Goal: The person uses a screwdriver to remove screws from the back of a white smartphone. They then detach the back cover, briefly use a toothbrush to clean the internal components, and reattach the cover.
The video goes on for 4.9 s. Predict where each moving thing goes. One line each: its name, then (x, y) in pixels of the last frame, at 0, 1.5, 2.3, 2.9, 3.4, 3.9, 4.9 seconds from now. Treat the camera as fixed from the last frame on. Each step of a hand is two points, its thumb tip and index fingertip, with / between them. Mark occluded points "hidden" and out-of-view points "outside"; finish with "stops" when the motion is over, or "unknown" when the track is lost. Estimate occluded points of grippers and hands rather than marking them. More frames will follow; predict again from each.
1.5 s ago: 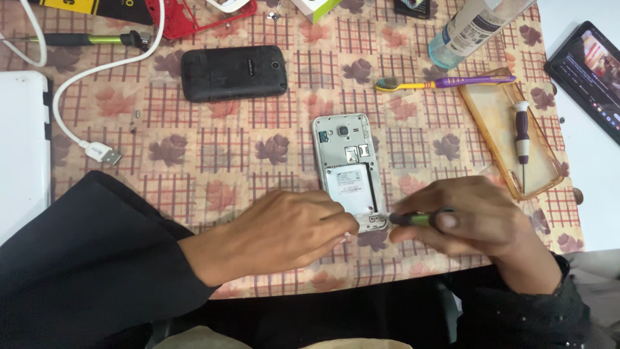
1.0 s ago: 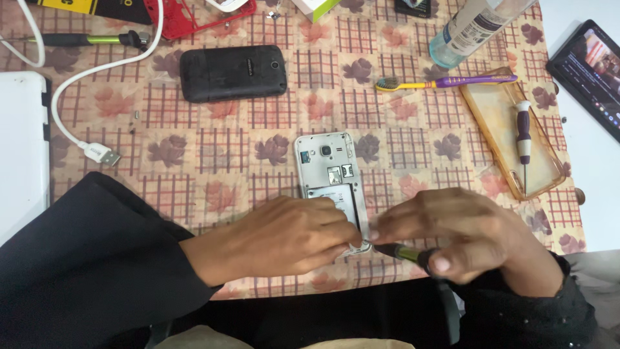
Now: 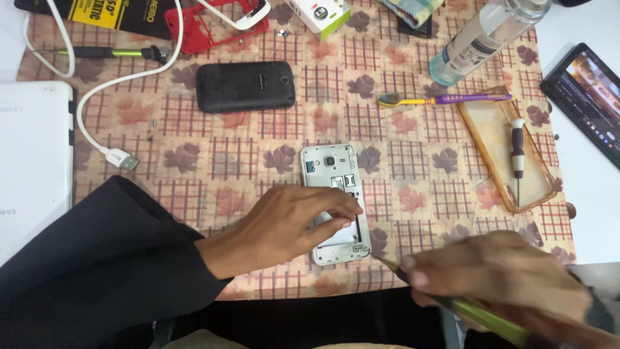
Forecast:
green and black screwdriver: (455, 305) (451, 193) (434, 199) (410, 184) (381, 162) (371, 148) (368, 131)
left hand: (345, 224)/(353, 212) (339, 184)/(338, 162) (340, 185)/(341, 165) (342, 182)/(341, 152) (317, 158)/(323, 137) (333, 191)/(331, 155) (327, 162)/(318, 116)
right hand: (454, 304)/(419, 260) (413, 197)/(426, 176) (451, 219)/(400, 185) (386, 197)/(447, 175) (365, 171)/(413, 153) (354, 171)/(394, 138) (357, 152)/(395, 107)

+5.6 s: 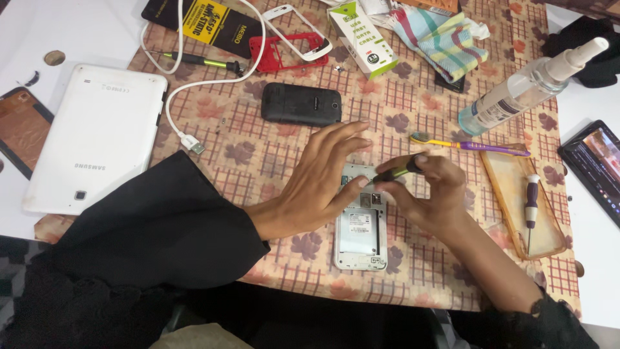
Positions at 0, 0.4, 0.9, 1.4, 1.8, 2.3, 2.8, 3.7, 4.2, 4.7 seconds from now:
right hand: (382, 185)/(419, 159) (382, 178)/(423, 143) (376, 187)/(420, 152) (377, 184)/(421, 150) (385, 177)/(433, 144) (387, 184)/(425, 152) (393, 189)/(430, 160) (398, 187)/(433, 162) (393, 186)/(430, 165) (389, 188)/(429, 159)

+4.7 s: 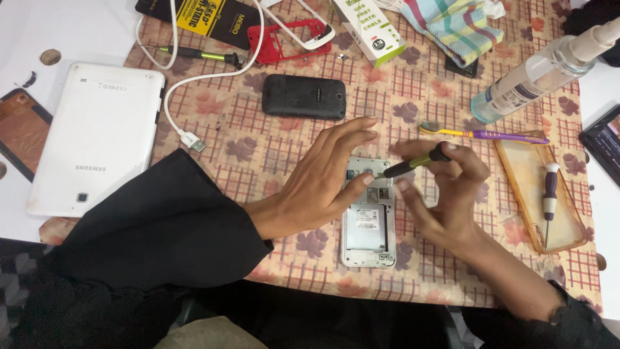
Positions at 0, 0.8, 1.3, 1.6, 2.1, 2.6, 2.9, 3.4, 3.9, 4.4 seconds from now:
white smartphone with open back: (368, 212) (368, 212) (368, 212) (368, 212) (368, 212) (368, 212) (368, 212) (368, 212) (368, 212) (363, 197)
green and black screwdriver: (412, 164) (412, 163) (416, 164) (416, 165) (411, 166) (416, 166) (433, 176) (429, 187) (427, 193) (398, 252)
left hand: (374, 176)/(372, 135) (371, 177)/(371, 134) (372, 178)/(371, 136) (374, 182)/(375, 147) (373, 181)/(374, 146) (372, 188)/(374, 159) (367, 194)/(366, 182) (317, 183)/(340, 168) (333, 195)/(343, 166) (354, 261)/(370, 179)
right hand: (395, 179)/(438, 149) (396, 174)/(441, 145) (398, 175)/(449, 147) (400, 176)/(447, 148) (394, 181)/(436, 150) (402, 176)/(451, 148) (418, 180)/(487, 161) (423, 199)/(461, 160) (418, 209)/(458, 171) (393, 274)/(413, 233)

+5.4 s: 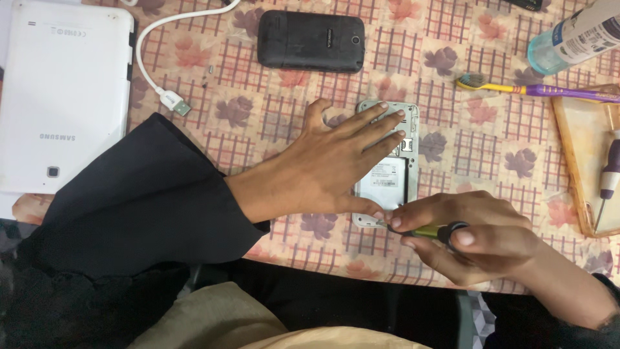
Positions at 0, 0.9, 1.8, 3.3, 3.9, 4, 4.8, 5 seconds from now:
green and black screwdriver: (424, 231) (421, 233) (419, 231) (418, 224) (455, 226) (464, 225) (444, 217) (437, 223)
left hand: (379, 215)/(394, 135) (396, 166)/(406, 139) (391, 171)/(404, 146) (372, 180)/(390, 178) (374, 220)/(389, 210) (388, 221)/(388, 209) (337, 140)/(332, 136) (342, 143)/(341, 136)
right hand: (409, 245)/(445, 223) (422, 255)/(459, 242) (411, 244)/(443, 232) (406, 237)/(451, 220) (439, 250)/(465, 220) (445, 246)/(465, 221) (427, 238)/(470, 211) (422, 239)/(466, 216)

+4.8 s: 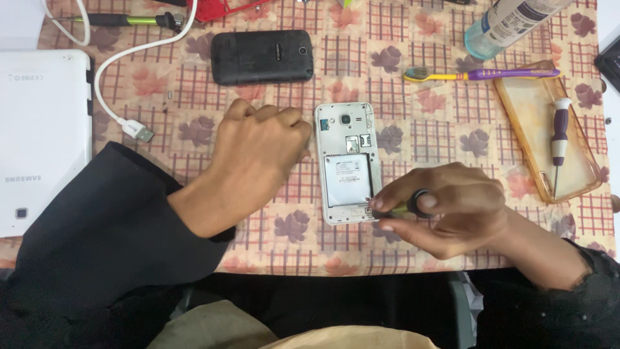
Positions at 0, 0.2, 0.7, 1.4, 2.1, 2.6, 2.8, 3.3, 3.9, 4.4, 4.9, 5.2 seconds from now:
green and black screwdriver: (399, 207) (394, 214) (389, 219) (388, 225) (402, 223) (394, 225) (390, 223) (393, 219) (398, 226) (396, 229) (398, 232) (413, 242)
left hand: (298, 148)/(292, 145) (303, 150)/(301, 144) (352, 176)/(343, 167) (353, 176)/(341, 168) (352, 176)/(341, 169) (353, 178)/(345, 172) (351, 179)/(342, 172) (351, 184)/(346, 175) (339, 205)/(359, 205) (352, 220)/(357, 209) (356, 225)/(354, 211) (359, 223)/(359, 209)
right hand: (390, 229)/(415, 198) (386, 231)/(412, 204) (393, 239)/(407, 223) (393, 240)/(404, 224) (405, 236)/(411, 229) (394, 239)/(407, 232) (396, 237)/(411, 228) (394, 232)/(412, 215) (400, 238)/(408, 232) (401, 252)/(407, 239) (404, 247)/(416, 232) (434, 254)/(415, 234)

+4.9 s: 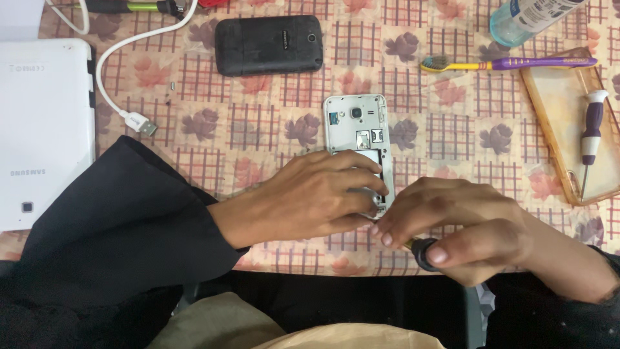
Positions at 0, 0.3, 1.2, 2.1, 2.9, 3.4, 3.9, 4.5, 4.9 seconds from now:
white smartphone with open back: (359, 158) (359, 158) (359, 158) (359, 158) (359, 158) (359, 158) (350, 169) (355, 157) (356, 157)
green and black screwdriver: (411, 243) (426, 254) (482, 255) (474, 246) (457, 222) (446, 221) (428, 228) (413, 226) (414, 228)
left hand: (365, 227)/(364, 212) (368, 225)/(369, 209) (365, 232)/(360, 207) (360, 223)/(362, 198) (287, 144)/(284, 136) (289, 147)/(289, 142) (340, 243)/(364, 163) (342, 227)/(363, 176) (344, 227)/(364, 177)
right hand: (417, 258)/(431, 248) (449, 267)/(430, 246) (536, 277)/(477, 247) (540, 265)/(472, 240) (443, 228)/(494, 222) (431, 236)/(469, 236) (424, 240)/(449, 226) (407, 244)/(421, 218) (404, 240)/(429, 218)

